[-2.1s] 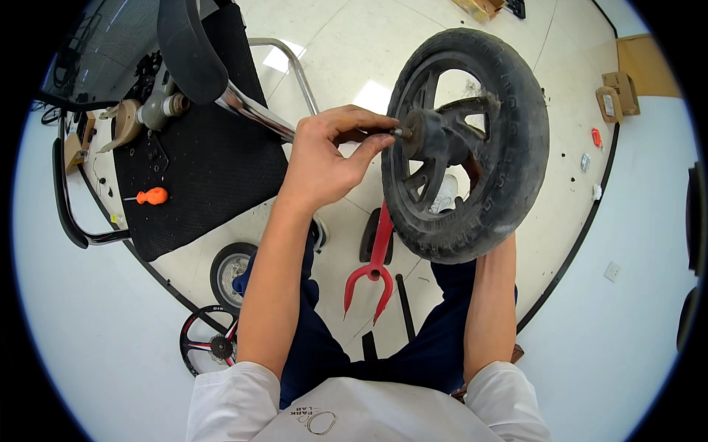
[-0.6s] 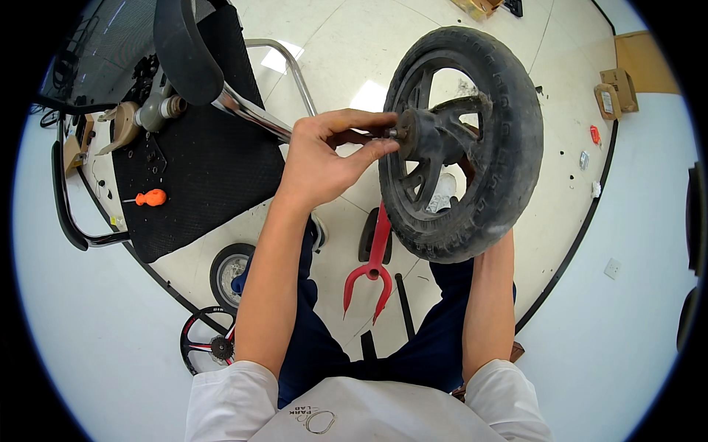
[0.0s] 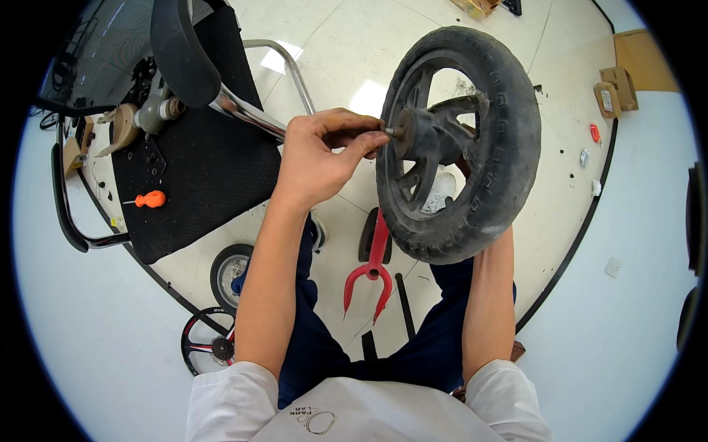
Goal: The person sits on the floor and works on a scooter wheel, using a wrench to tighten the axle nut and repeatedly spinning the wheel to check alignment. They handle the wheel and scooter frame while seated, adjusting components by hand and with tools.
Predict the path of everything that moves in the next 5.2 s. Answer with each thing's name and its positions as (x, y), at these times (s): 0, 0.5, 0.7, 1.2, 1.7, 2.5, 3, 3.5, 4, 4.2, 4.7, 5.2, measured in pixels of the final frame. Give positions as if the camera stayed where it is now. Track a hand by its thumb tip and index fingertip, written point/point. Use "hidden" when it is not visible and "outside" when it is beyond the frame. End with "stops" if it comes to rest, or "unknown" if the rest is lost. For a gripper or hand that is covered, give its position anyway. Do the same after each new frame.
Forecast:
black spoked wheel with tire and axle: (458, 144) (462, 145) (458, 152) (458, 153) (459, 152) (458, 152) (453, 130) (457, 128) (460, 128) (464, 128) stops
left hand: (381, 135)/(381, 127) (388, 128)/(382, 139) (387, 129)/(383, 138) (389, 149)/(389, 130) (384, 145)/(384, 133) (388, 141)/(382, 139) (382, 102)/(381, 127) (396, 124)/(390, 119) (402, 115)/(390, 126) (403, 115)/(392, 123) (399, 114)/(400, 101) (373, 105)/(392, 116)
right hand: (471, 149)/(467, 142) (453, 157)/(463, 139) (450, 160)/(460, 142) (452, 161)/(461, 142) (452, 160)/(460, 141) (454, 156)/(461, 137) (451, 136)/(456, 118) (455, 133)/(458, 116) (460, 123)/(460, 117) (474, 122)/(467, 117) (485, 122)/(471, 120) (484, 122)/(470, 120)

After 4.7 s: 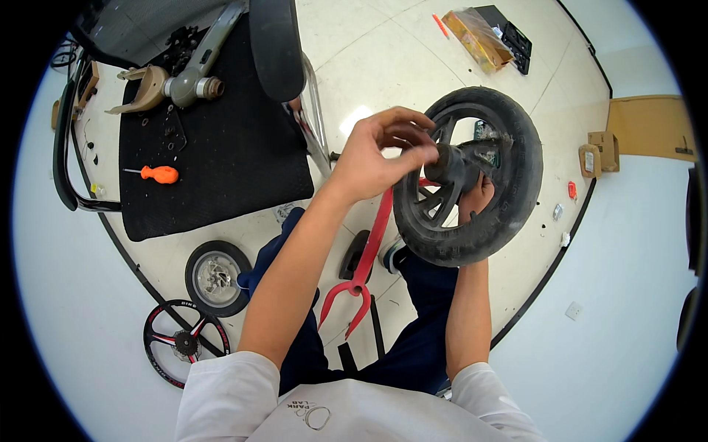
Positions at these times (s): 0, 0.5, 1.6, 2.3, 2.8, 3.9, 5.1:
left hand: (430, 156)/(432, 145) (418, 145)/(426, 156) (418, 169)/(420, 154) (430, 163)/(424, 152) (426, 162)/(430, 149) (423, 162)/(423, 155) (421, 159)/(426, 154)
right hand: (481, 171)/(469, 167) (480, 171)/(468, 166) (458, 169)/(463, 161) (457, 167)/(462, 163) (468, 167)/(465, 164) (473, 168)/(467, 163) (469, 177)/(468, 172)

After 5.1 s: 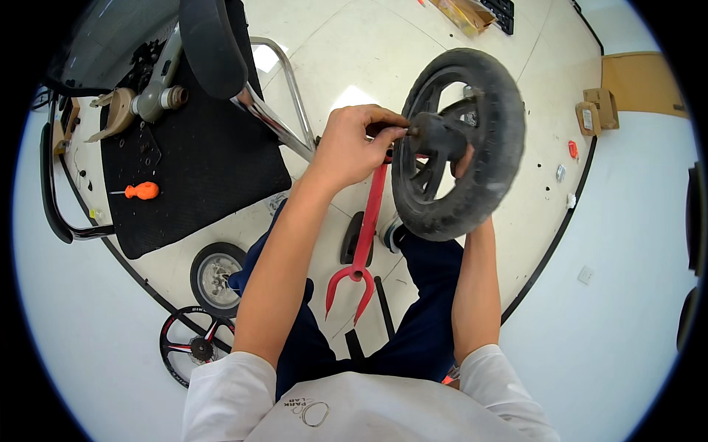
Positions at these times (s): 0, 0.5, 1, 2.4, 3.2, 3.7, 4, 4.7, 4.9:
black spoked wheel with tire and axle: (457, 143) (421, 142) (415, 143) (395, 129) (411, 132) (410, 127) (416, 124) (448, 121) (421, 115)
left hand: (396, 132)/(401, 126) (372, 131)/(377, 127) (368, 139)/(369, 135) (365, 127)/(365, 123) (375, 122)/(375, 119) (378, 120)/(377, 118) (392, 124)/(387, 118) (399, 114)/(400, 101) (386, 110)/(388, 99)
right hand: (457, 144)/(456, 139) (425, 152)/(429, 144) (431, 143)/(429, 139) (426, 135)/(422, 132) (438, 131)/(431, 130) (443, 132)/(438, 125) (452, 126)/(446, 121) (461, 122)/(460, 110) (453, 126)/(455, 115)

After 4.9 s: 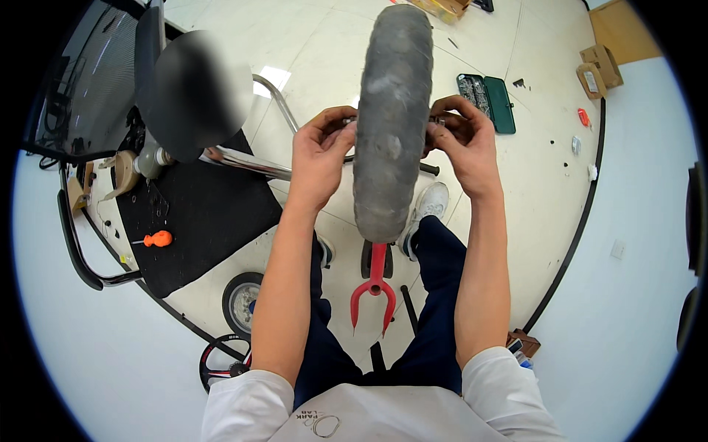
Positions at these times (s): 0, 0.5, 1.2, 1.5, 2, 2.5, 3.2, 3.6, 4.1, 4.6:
black spoked wheel with tire and axle: (393, 124) (381, 125) (395, 133) (400, 132) (397, 131) (402, 131) (415, 132) (432, 134) (410, 157) (397, 132)
left hand: (355, 127)/(358, 115) (363, 132)/(369, 122) (373, 140)/(380, 131) (388, 153)/(389, 147) (384, 142)/(389, 140) (379, 133)/(388, 133) (381, 131)/(389, 131) (372, 122)/(377, 122) (353, 123)/(353, 116) (342, 115)/(344, 114)
right hand: (429, 127)/(429, 114) (437, 111)/(433, 111) (454, 124)/(453, 106) (456, 125)/(453, 113) (457, 118)/(452, 111) (453, 128)/(452, 120) (455, 130)/(451, 128) (440, 139)/(441, 120) (426, 165)/(419, 145) (417, 135)/(403, 138)

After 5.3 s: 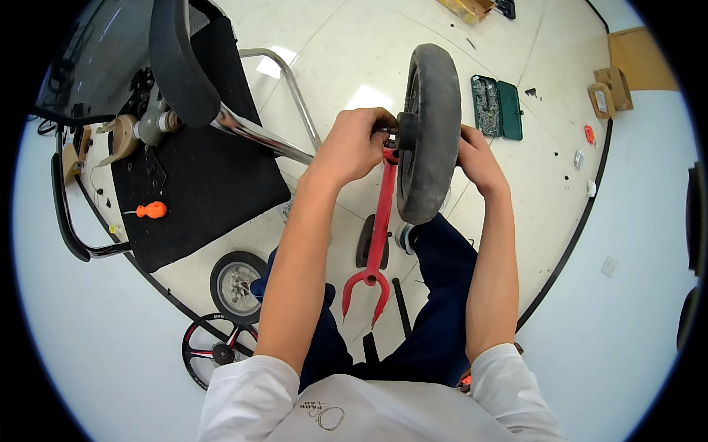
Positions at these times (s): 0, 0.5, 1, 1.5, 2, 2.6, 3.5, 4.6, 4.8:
black spoked wheel with tire and axle: (428, 134) (419, 138) (420, 141) (421, 145) (417, 146) (413, 144) (425, 142) stops
left hand: (380, 132)/(388, 126) (372, 136)/(379, 127) (377, 137)/(377, 132) (379, 139)/(374, 133) (375, 139)/(370, 131) (372, 137)/(365, 128) (384, 133)/(374, 122) (379, 128)/(366, 119) (378, 129)/(368, 120)
right hand: (446, 132)/(438, 142) (439, 144)/(432, 144) (438, 149)/(438, 140) (447, 147)/(439, 140) (445, 146)/(438, 143) (437, 153)/(437, 142) (448, 145)/(445, 139) (444, 134)/(438, 142) (441, 139)/(439, 142)

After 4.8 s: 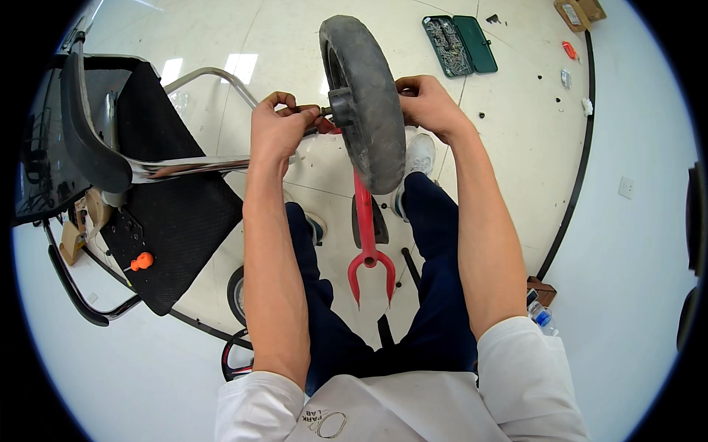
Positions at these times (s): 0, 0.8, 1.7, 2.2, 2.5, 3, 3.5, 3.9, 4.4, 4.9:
black spoked wheel with tire and axle: (363, 105) (356, 113) (355, 113) (355, 112) (362, 112) (356, 113) (359, 113) (368, 109) (382, 108) (379, 106)
left hand: (314, 110)/(299, 105) (314, 121)/(297, 117) (311, 123)/(299, 118) (313, 122)/(301, 116) (315, 121)/(301, 117) (314, 121)/(298, 118) (316, 121)/(300, 116) (322, 119)/(307, 117) (336, 116)/(320, 114) (333, 114)/(321, 111)
right hand: (387, 96)/(388, 100) (381, 103)/(388, 103) (390, 106)/(385, 103) (383, 112)/(383, 99) (390, 115)/(389, 106) (393, 134)/(388, 112) (395, 146)/(387, 112) (400, 126)/(395, 108) (391, 115)/(396, 108) (390, 115)/(397, 106)

